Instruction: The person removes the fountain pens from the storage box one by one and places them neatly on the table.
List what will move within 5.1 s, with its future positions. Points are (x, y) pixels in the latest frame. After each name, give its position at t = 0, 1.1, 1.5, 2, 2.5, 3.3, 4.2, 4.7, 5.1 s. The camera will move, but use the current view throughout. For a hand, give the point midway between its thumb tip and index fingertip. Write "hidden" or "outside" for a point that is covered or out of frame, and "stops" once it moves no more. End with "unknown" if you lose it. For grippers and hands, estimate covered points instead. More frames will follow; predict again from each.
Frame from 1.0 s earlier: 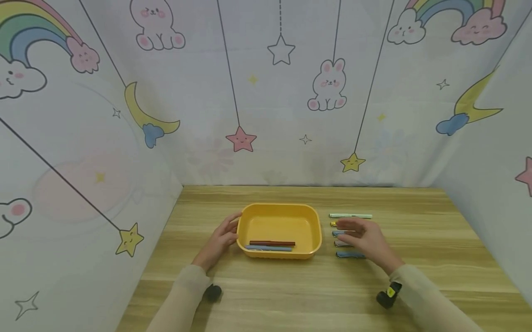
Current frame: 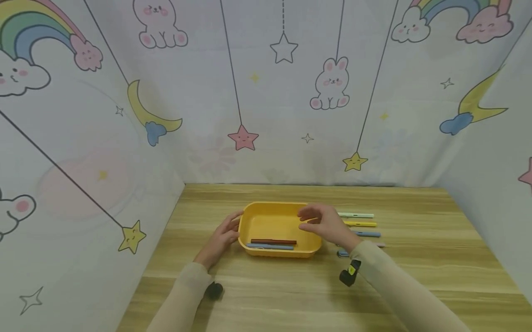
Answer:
dark red fountain pen: (274, 242) (274, 242) (274, 242) (272, 241) (272, 239) (273, 229) (278, 224) (283, 221) (291, 219)
right hand: (293, 218) (274, 234) (274, 237) (275, 238) (274, 234) (277, 226) (280, 222) (282, 220) (291, 219)

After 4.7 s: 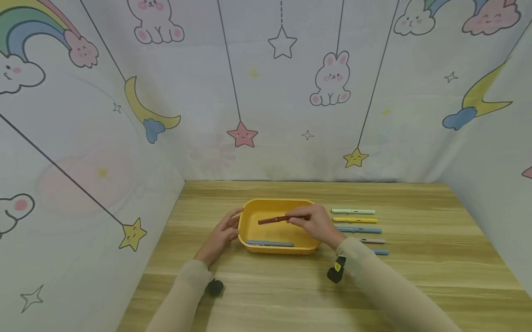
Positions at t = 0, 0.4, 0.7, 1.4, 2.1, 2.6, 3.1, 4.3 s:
dark red fountain pen: (283, 219) (291, 217) (297, 217) (318, 220) (349, 229) (360, 243) (365, 256) (366, 264)
right hand: (282, 218) (291, 216) (299, 216) (320, 219) (351, 228) (362, 241) (366, 254) (365, 262)

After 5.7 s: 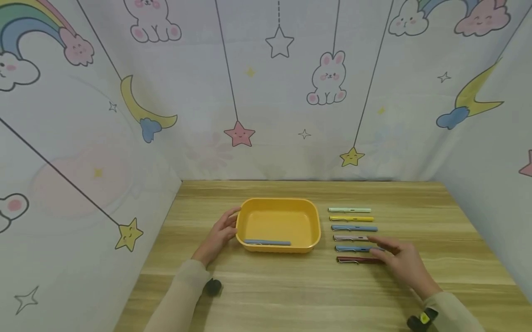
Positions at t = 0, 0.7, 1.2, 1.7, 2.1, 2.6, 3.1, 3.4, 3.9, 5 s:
right hand: (362, 242) (343, 215) (317, 207) (291, 210) (279, 215) (273, 223) (272, 237) (272, 239) (273, 239) (275, 230)

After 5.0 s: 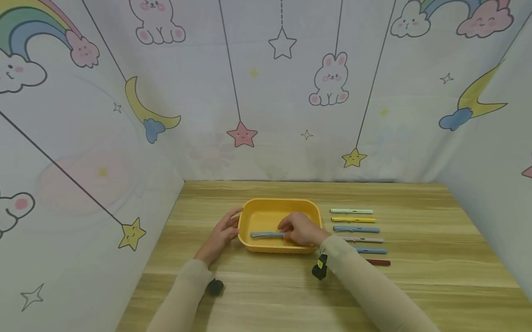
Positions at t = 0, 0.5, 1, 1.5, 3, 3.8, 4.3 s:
light blue fountain pen: (274, 235) (275, 226) (279, 216) (286, 217) (345, 233) (365, 253) (365, 270)
right hand: (277, 231) (277, 221) (282, 214) (290, 214) (351, 230) (372, 252) (371, 265)

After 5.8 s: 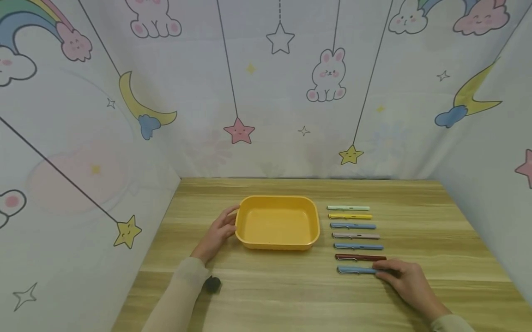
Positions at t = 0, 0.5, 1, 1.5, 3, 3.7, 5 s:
light blue fountain pen: (363, 270) (363, 270) (364, 270) (389, 275) stops
right hand: (368, 268) (369, 267) (371, 265) (362, 244) (285, 215) (270, 221) (270, 239)

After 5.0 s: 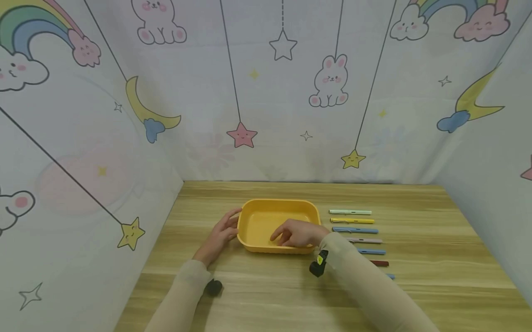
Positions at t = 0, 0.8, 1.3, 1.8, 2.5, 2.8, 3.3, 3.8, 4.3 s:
yellow fountain pen: hidden hidden (280, 244) (280, 235) (286, 230) (291, 228) (301, 225) (316, 228) (333, 237)
right hand: (272, 242) (276, 242) (277, 241) (276, 231) (284, 226) (289, 225) (301, 220) (316, 226) (333, 237)

